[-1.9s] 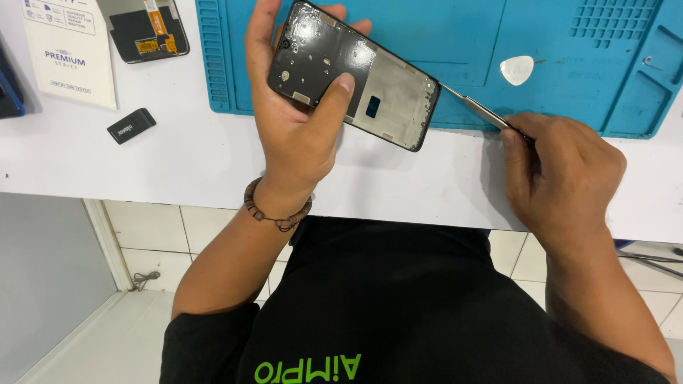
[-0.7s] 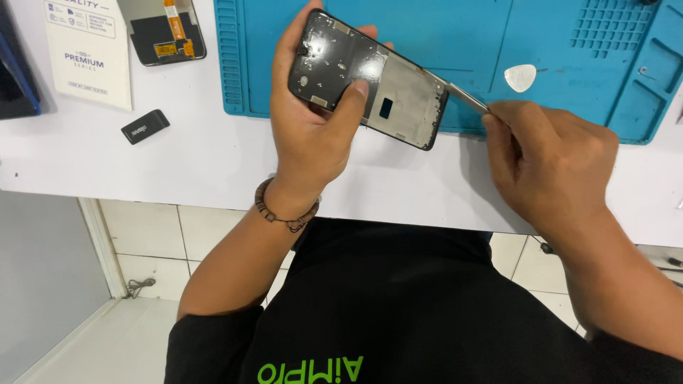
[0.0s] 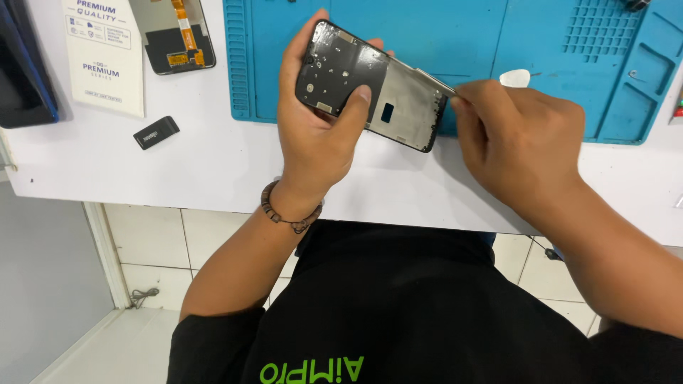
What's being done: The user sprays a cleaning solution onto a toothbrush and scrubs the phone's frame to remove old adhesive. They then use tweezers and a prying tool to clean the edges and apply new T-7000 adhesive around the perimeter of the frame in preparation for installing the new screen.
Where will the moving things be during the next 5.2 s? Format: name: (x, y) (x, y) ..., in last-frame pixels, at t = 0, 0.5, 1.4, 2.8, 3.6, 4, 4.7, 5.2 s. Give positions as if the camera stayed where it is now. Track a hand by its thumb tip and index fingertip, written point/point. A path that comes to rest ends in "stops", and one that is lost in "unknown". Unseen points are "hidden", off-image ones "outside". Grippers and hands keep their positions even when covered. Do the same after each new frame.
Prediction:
black and silver phone frame: (371, 86) (368, 91) (365, 95) (373, 131) (389, 100) (383, 96) (403, 138) (467, 151)
metal tweezers: (442, 84) (415, 73) (410, 65) (676, 120) hidden hidden (559, 97) (610, 29)
left hand: (364, 86)/(325, 19) (365, 91)/(318, 20) (366, 98)/(324, 23) (375, 109)/(371, 45) (377, 83)/(364, 35) (361, 81)/(346, 38) (314, 188)/(367, 115) (425, 224)/(483, 157)
right hand: (473, 95)/(470, 105) (451, 83)/(450, 95) (443, 78)/(445, 87) outside/(682, 118) (656, 201)/(646, 141) (682, 210)/(681, 145) (498, 124)/(516, 121) (551, 70)/(548, 46)

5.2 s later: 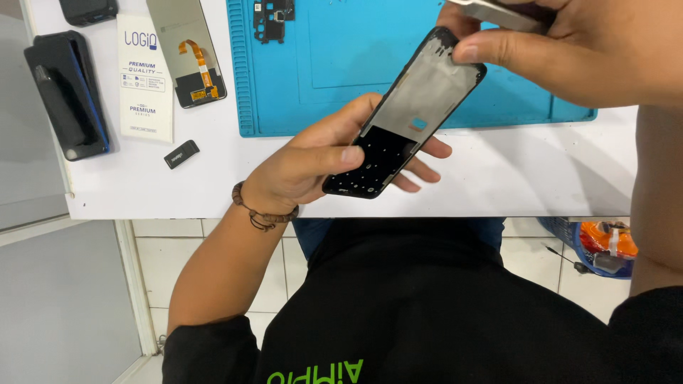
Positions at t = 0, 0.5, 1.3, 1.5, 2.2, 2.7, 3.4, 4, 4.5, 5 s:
black and silver phone frame: (404, 114) (369, 100) (329, 106) (329, 106) (330, 107) (328, 108) (326, 109) (323, 112) stops
metal tweezers: (493, 13) (454, 65) (418, 112) (417, 113) (408, 109) (401, 106) (364, 93) (347, 87) (338, 83) (335, 81)
left hand: (363, 156)/(414, 115) (391, 160)/(359, 45) (344, 110)/(278, 62) (344, 109)/(278, 63) (345, 111)/(279, 65) (343, 112)/(277, 64) (341, 116)/(277, 66) stops

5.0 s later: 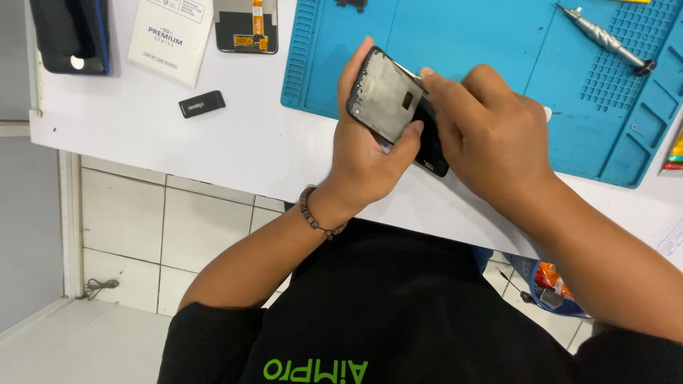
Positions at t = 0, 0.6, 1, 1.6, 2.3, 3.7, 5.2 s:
black and silver phone frame: (399, 110) (402, 109) (410, 142) (419, 172) (403, 177) (399, 179) (433, 157)
metal tweezers: (414, 76) (417, 72) (444, 72) (475, 101) (459, 132) (415, 118) hidden
left hand: (418, 123)/(368, 43) (419, 123)/(376, 44) (420, 145)/(419, 59) (423, 178)/(462, 91) (412, 160)/(421, 142) (404, 161)/(415, 152) (447, 146)/(448, 120)
right hand: (444, 93)/(427, 76) (438, 85)/(433, 79) (483, 81)/(459, 73) (520, 105)/(490, 101) (488, 146)/(472, 131) (458, 128)/(430, 114) (667, 223)/(656, 183)

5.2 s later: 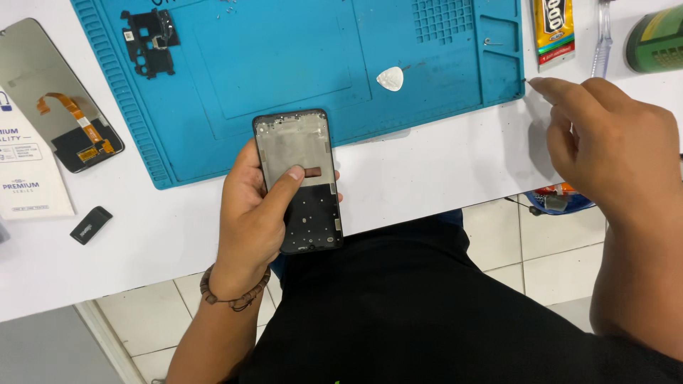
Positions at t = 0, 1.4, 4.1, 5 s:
black and silver phone frame: (298, 180) (245, 151) (263, 152) (282, 152)
left hand: (298, 167)/(298, 136) (246, 180)/(186, 133) (252, 149)/(256, 101) (284, 150)/(260, 99)
right hand: (571, 116)/(542, 83) (359, 158)/(349, 142) (420, 31)/(415, 20) (421, 70)/(414, 49)

